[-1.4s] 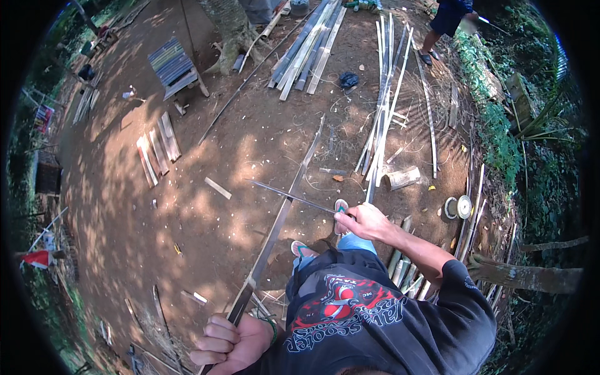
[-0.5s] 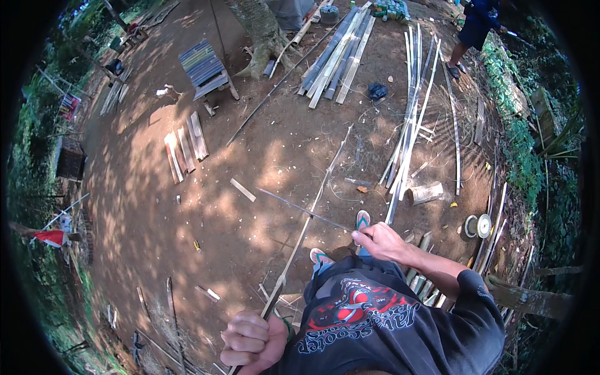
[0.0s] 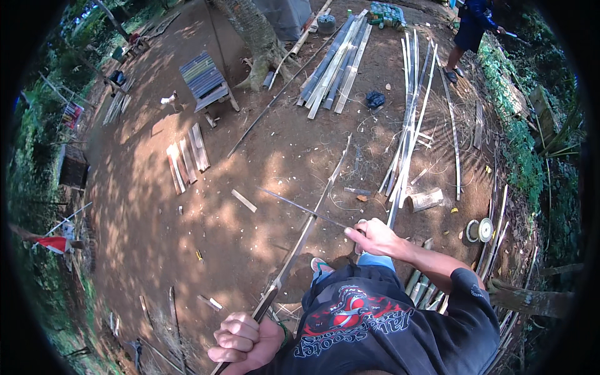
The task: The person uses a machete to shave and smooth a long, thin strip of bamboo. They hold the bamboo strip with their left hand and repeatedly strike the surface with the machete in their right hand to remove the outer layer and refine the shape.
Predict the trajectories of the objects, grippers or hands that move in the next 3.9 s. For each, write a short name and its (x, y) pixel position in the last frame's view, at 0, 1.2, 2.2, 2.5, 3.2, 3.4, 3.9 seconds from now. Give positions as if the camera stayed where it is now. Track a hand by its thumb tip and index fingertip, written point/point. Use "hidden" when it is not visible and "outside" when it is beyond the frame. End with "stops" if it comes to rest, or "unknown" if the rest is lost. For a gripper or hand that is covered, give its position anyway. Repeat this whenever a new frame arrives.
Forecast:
long thin bamboo strip: (288, 264) (228, 232) (213, 237) (221, 227) (227, 225) (240, 227) (235, 226)
dark-bladed machete: (315, 215) (329, 186) (263, 218) (266, 221) (245, 211) (219, 246) (232, 230)
left hand: outside/(242, 355) (128, 309)/(156, 294) (125, 298)/(152, 281) (120, 296)/(145, 276) (144, 313)/(167, 279) (158, 325)/(182, 288) (169, 323)/(187, 285)
right hand: (348, 235)/(358, 240) (353, 210)/(360, 226) (312, 250)/(321, 259) (311, 251)/(322, 260) (303, 256)/(313, 260) (293, 271)/(305, 267) (292, 267)/(304, 266)

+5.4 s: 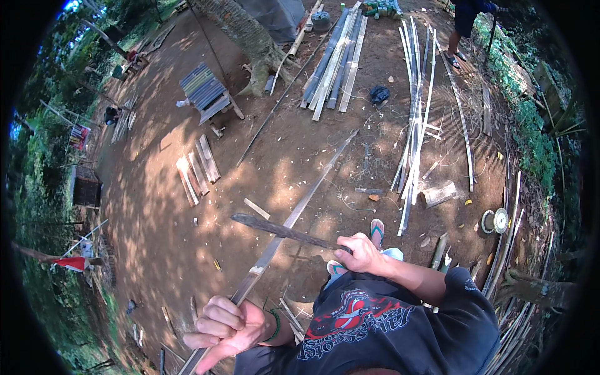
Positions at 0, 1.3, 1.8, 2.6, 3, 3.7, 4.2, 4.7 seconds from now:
long thin bamboo strip: (262, 262) (253, 236) (274, 226) (265, 246) (264, 235) (314, 185) (318, 148) (313, 140)
dark-bladed machete: (292, 233) (290, 222) (332, 189) (309, 205) (302, 188) (353, 175) (376, 188) (396, 168)
left hand: (197, 370)/(214, 339) (169, 338)/(188, 310) (181, 343)/(208, 317) (188, 332)/(218, 314) (175, 312)/(209, 301) (205, 284)/(244, 277) (204, 231)/(219, 220) (240, 159)/(270, 163)
right hand: (340, 239)/(347, 244) (331, 226)/(339, 227) (354, 206)/(359, 211) (338, 226)/(343, 229) (336, 214)/(342, 220) (378, 183)/(383, 194) (394, 209)/(403, 219) (406, 194)/(411, 208)

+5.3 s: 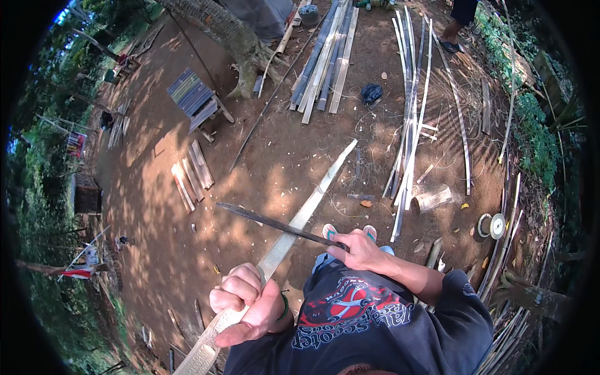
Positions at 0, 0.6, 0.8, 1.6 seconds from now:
long thin bamboo strip: (274, 257) (275, 233) (270, 228) (270, 205)
dark-bladed machete: (284, 228) (343, 183) (306, 197) (342, 169)
left hand: (217, 345)/(241, 306) (212, 332)/(235, 292) (195, 325)/(221, 290) (171, 315)/(192, 276)
right hand: (333, 243)/(340, 244) (355, 200)/(362, 210) (340, 211)/(345, 212) (357, 189)/(363, 204)

